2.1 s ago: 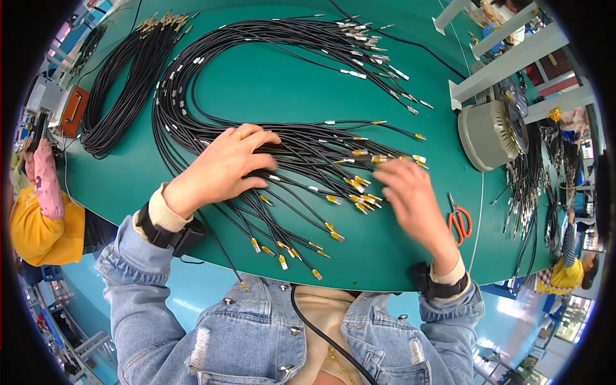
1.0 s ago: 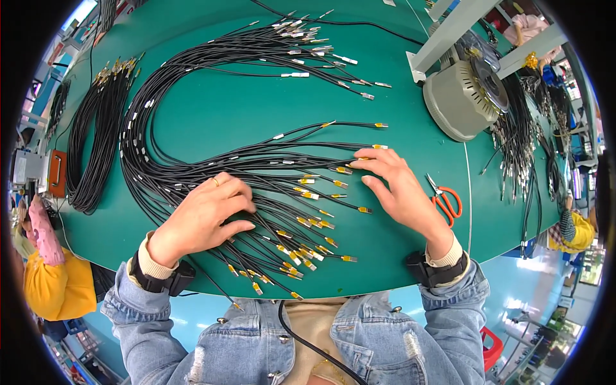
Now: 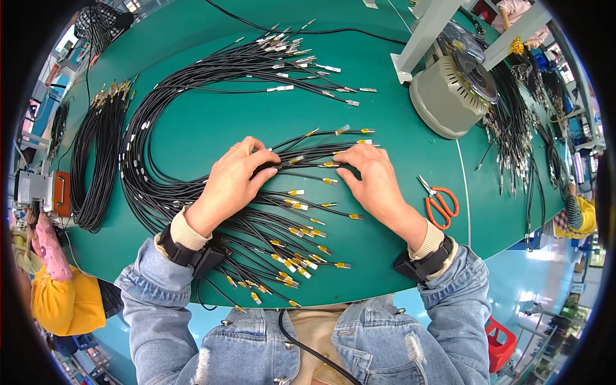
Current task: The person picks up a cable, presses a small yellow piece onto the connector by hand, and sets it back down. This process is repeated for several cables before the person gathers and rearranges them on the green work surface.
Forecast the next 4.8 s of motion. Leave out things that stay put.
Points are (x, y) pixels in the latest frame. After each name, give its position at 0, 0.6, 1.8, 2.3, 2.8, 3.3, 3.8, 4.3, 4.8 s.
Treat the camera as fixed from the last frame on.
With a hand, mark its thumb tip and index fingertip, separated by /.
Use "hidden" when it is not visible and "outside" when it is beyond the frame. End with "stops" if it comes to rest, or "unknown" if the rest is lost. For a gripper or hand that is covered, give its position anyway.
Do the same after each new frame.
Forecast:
large bundle of black cables: (135, 146) (127, 164) (125, 169) (126, 171) (127, 150) stops
black cable with metal connector: hidden hidden (263, 205) (259, 203) (298, 197) (311, 191) (313, 200) (307, 201) (308, 201)
left hand: (269, 173)/(270, 164) (265, 198)/(264, 188) (258, 215)/(261, 207) (258, 222)/(259, 214) (309, 210)/(312, 196) (309, 198)/(308, 190) (317, 198)/(318, 194) (315, 202)/(316, 198) (314, 202)/(312, 197)
right hand: (342, 170)/(340, 159) (341, 175)/(341, 168) (346, 179)/(340, 175) (338, 195)/(328, 174) (339, 191)/(331, 150) (338, 191)/(330, 167) (338, 192)/(328, 171) (497, 120)/(491, 118) (491, 103)/(487, 107)

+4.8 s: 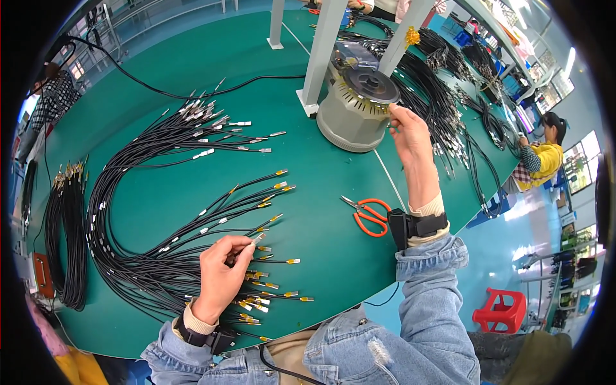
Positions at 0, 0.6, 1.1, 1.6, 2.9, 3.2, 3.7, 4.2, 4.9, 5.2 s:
black cable with metal connector: (244, 247) (242, 250) (241, 252) (242, 252) (235, 251) (235, 251) (230, 249) (236, 252) stops
small yellow tape piece: (389, 109) (255, 249) (252, 246) (253, 244) (246, 243) (246, 245) (239, 240) (247, 244) (249, 246) (248, 249)
left hand: (250, 246)/(248, 243) (248, 250)/(246, 242) (249, 253)/(247, 244) (249, 253)/(246, 246) (240, 250)/(235, 248) (237, 251)/(233, 253) (238, 249)/(232, 248) (242, 251)/(236, 251) (240, 251)/(240, 255) (239, 256)/(243, 264)
right hand: (395, 103)/(392, 109) (259, 256)/(260, 254) (257, 253)/(256, 250) (257, 250)/(256, 249) (253, 251)/(252, 249) (252, 251)/(252, 254) (257, 248)/(256, 246) (254, 252)/(253, 252) stops

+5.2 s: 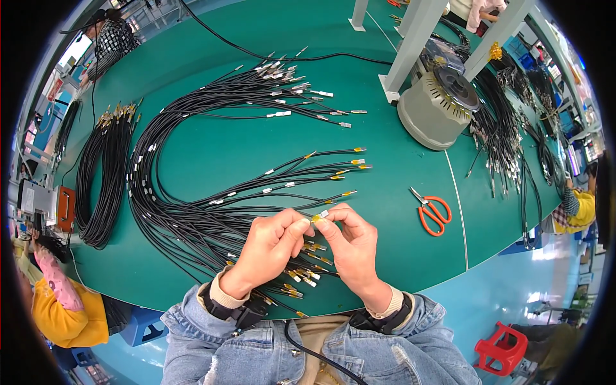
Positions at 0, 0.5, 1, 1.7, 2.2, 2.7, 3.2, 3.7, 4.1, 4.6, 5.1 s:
large bundle of black cables: (141, 168) (141, 168) (141, 168) (141, 168) (151, 171) (160, 159) (130, 207) (117, 222) (134, 163) (143, 198) (146, 203)
black cable with metal connector: (302, 222) (298, 231) (312, 239) (308, 262) hidden hidden hidden hidden hidden hidden hidden
small yellow tape piece: (316, 218) (307, 227) (327, 237) (322, 267) hidden hidden hidden hidden hidden hidden hidden
left hand: (306, 224)/(306, 233) (297, 223)/(300, 247) (323, 240)/(319, 241) (294, 249)/(289, 230) (188, 120)/(187, 85) (194, 114)/(198, 95) (182, 154)/(187, 140) (153, 150)/(152, 145) (135, 157)/(118, 141) (234, 250)/(224, 212) (242, 244)/(234, 211)
right hand: (319, 224)/(318, 220) (312, 225)/(307, 217) (331, 241)/(328, 238) (334, 263)/(331, 254) (267, 340)/(242, 331) (254, 295)/(249, 291) (262, 260)/(242, 243) (252, 280)/(223, 254) (210, 165)/(210, 148) (301, 272)/(282, 246) (297, 208)/(271, 181)

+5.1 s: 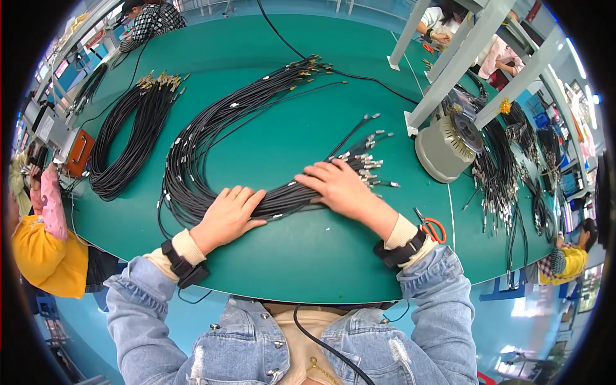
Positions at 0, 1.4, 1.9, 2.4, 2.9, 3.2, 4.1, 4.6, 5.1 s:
black cable with metal connector: (160, 204) (166, 188) (167, 206) (162, 218) (158, 219) (163, 212) stops
small yellow tape piece: hidden hidden hidden hidden hidden hidden (466, 154) (358, 224) (333, 228)
left hand: (258, 228)/(261, 195) (212, 212)/(207, 183) (297, 237)/(308, 205) (299, 241)/(297, 238) (304, 225)/(306, 212) (328, 237)/(328, 231) (325, 237)/(323, 231) (323, 228)/(323, 223) (325, 231)/(324, 225)
right hand: (316, 207)/(299, 177) (367, 226)/(364, 209) (357, 221)/(359, 215) (353, 238)/(353, 233) (339, 229)/(336, 224) (352, 225)/(350, 220) (471, 153)/(468, 155) (363, 225)/(364, 227) (334, 235)/(334, 234)

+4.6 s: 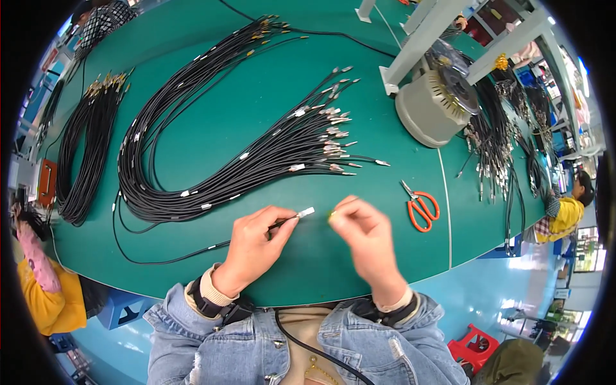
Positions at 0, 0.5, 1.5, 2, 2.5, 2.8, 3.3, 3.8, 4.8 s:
small yellow tape piece: (331, 215) (303, 220) stops
right hand: (337, 216)/(339, 217) (305, 228)/(305, 227) stops

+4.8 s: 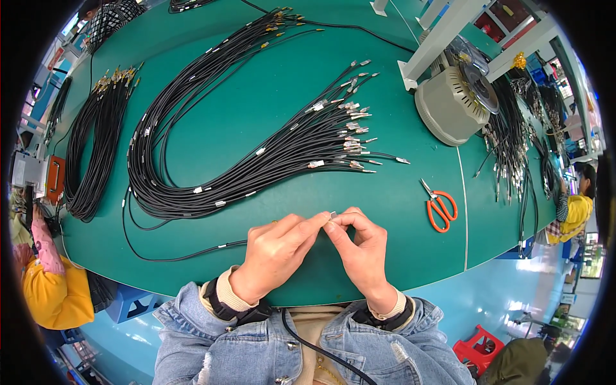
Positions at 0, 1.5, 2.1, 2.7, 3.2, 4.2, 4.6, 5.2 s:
black cable with metal connector: hidden hidden hidden hidden hidden (272, 171) (287, 189) (287, 207)
small yellow tape piece: (325, 220) (321, 220) (320, 229) (328, 231) (332, 227) (359, 212) stops
small yellow tape piece: hidden hidden hidden hidden hidden hidden (476, 109) (403, 167)
left hand: (313, 227)/(318, 217) (311, 222)/(308, 226) (311, 224)/(312, 253) (319, 225)/(326, 246) (322, 226)/(328, 221) (294, 173)/(294, 166) (303, 187)/(304, 181) (304, 205)/(303, 198)
right hand: (326, 225)/(327, 223) (321, 227)/(319, 227) (323, 226)/(319, 224) (340, 223)/(329, 223) (339, 222)/(335, 221) (421, 177)/(417, 171) (481, 111)/(475, 112) (405, 176)/(404, 176)

